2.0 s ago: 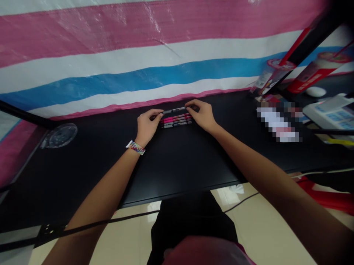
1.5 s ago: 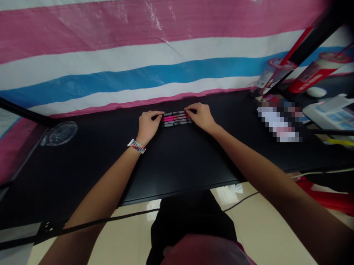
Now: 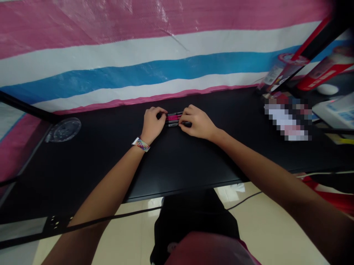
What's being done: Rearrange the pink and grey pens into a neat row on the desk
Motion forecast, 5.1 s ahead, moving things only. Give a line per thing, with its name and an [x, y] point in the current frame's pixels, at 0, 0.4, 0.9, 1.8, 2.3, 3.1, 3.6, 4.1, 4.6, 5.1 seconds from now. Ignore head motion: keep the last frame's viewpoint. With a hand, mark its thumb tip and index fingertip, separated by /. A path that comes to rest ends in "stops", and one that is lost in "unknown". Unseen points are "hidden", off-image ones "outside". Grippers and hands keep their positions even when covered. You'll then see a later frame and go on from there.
grey pen: [177, 125] [177, 125] [180, 110] [178, 105] [176, 103] [177, 104] [177, 102] [183, 98] [176, 104] [175, 105]
left hand: [163, 115]/[167, 115] [165, 112]/[169, 112] [169, 111]/[170, 109] [166, 105]/[166, 111] [167, 107]/[160, 105] [164, 106]/[160, 105] [160, 104]/[158, 104] [158, 105]/[157, 103] [160, 105]/[161, 109] [161, 104]/[161, 100]
right hand: [181, 123]/[180, 126] [182, 127]/[177, 128] [188, 107]/[185, 107] [189, 105]/[190, 101] [191, 103]/[191, 100] [191, 103]/[191, 100] [194, 100]/[195, 98] [200, 95]/[202, 95] [189, 106]/[189, 103] [189, 105]/[189, 103]

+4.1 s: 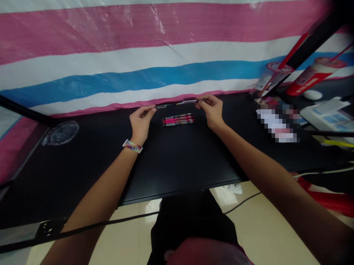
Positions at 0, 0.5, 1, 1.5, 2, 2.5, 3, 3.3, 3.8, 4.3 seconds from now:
grey pen: [180, 103] [173, 108] [173, 110] [173, 110] [173, 111] [176, 107] [177, 107] [177, 107] [174, 110] [173, 110]
left hand: [156, 109]/[155, 108] [158, 109]/[159, 113] [159, 108]/[159, 104] [168, 116]/[156, 100] [164, 112]/[160, 108] [164, 111]/[160, 109] [165, 111]/[161, 110] [165, 111]/[162, 108] [164, 109]/[163, 121] [167, 112]/[165, 114]
right hand: [196, 100]/[198, 100] [186, 110]/[186, 107] [186, 110]/[186, 107] [185, 110]/[185, 107] [186, 110]/[187, 108] [194, 104]/[187, 102] [194, 99]/[186, 102] [194, 98]/[185, 102] [184, 105]/[183, 105] [185, 104]/[183, 104]

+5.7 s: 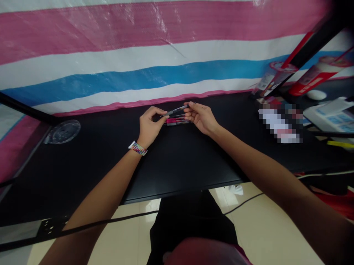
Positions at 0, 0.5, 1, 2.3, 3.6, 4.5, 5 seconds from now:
grey pen: [179, 123] [179, 123] [179, 123] [179, 123] [179, 123] [180, 118] [179, 112]
left hand: [168, 116]/[167, 115] [168, 115]/[168, 117] [170, 118]/[171, 115] [165, 115]/[169, 113] [163, 111]/[167, 114] [175, 120]/[178, 118] [170, 113]/[171, 110]
right hand: [187, 101]/[186, 105] [186, 100]/[187, 106] [188, 100]/[191, 110] [192, 111]/[187, 108] [187, 116]/[183, 114] [181, 119]/[177, 118] [187, 110]/[187, 110]

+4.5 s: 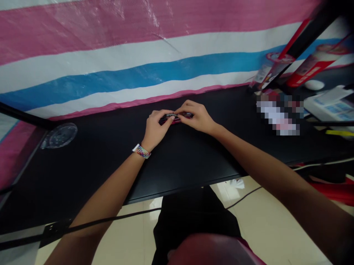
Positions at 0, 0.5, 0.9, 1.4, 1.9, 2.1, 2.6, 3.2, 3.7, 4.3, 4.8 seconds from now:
grey pen: [177, 115] [176, 108] [175, 109] [174, 108] [173, 109] [174, 105] [173, 106] [178, 101] [178, 101] [172, 106] [173, 106]
left hand: [173, 117]/[175, 115] [167, 111]/[168, 107] [164, 109]/[166, 117] [163, 106]/[163, 112] [158, 103]/[158, 115] [161, 107]/[157, 109] [158, 104]/[157, 113] [155, 107]/[155, 104] [155, 107]/[155, 104] [157, 108]/[159, 114] [160, 105]/[160, 117]
right hand: [179, 116]/[175, 115] [185, 106]/[184, 106] [184, 107]/[183, 105] [185, 105]/[184, 103] [185, 105]/[185, 104] [186, 103]/[186, 103] [186, 103]/[186, 101] [192, 102]/[191, 98] [195, 101]/[193, 97] [186, 107]/[184, 104] [186, 105]/[185, 102]

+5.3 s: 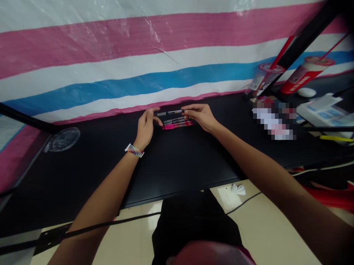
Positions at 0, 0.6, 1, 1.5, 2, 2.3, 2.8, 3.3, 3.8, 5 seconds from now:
left hand: [153, 108]/[160, 109] [166, 117]/[156, 104] [160, 113]/[162, 120] [163, 113]/[163, 112] [163, 114]/[161, 111] [163, 114]/[162, 111] [162, 114]/[161, 111] [162, 114]/[161, 111] [164, 114]/[163, 112] [162, 119]/[165, 116]
right hand: [183, 112]/[182, 108] [181, 112]/[181, 109] [183, 112]/[182, 109] [188, 108]/[182, 107] [191, 107]/[184, 103] [192, 105]/[185, 102] [191, 106]/[185, 103] [191, 106]/[187, 103] [192, 106]/[188, 103] [186, 113]/[182, 113]

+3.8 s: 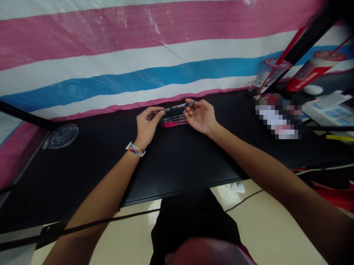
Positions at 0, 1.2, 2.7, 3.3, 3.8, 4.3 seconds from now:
grey pen: [176, 119] [176, 119] [177, 122] [176, 128] [169, 128] [169, 128]
grey pen: [176, 116] [176, 116] [177, 120] [176, 125] [169, 126] [169, 126]
grey pen: [177, 107] [175, 114] [177, 118] [175, 122] [169, 123] [169, 123]
pink pen: [177, 121] [177, 121] [178, 125] [177, 130] [169, 132] [169, 132]
pink pen: [178, 124] [178, 124] [178, 128] [177, 132] [174, 136] [174, 136]
left hand: [165, 112]/[164, 110] [162, 116]/[165, 114] [163, 112]/[164, 107] [156, 113]/[163, 115] [152, 111]/[157, 115] [163, 113]/[165, 117]
right hand: [194, 104]/[189, 100] [188, 111]/[183, 111] [186, 110]/[181, 103] [182, 119]/[177, 121] [173, 141]/[171, 139] [177, 138]/[172, 139]

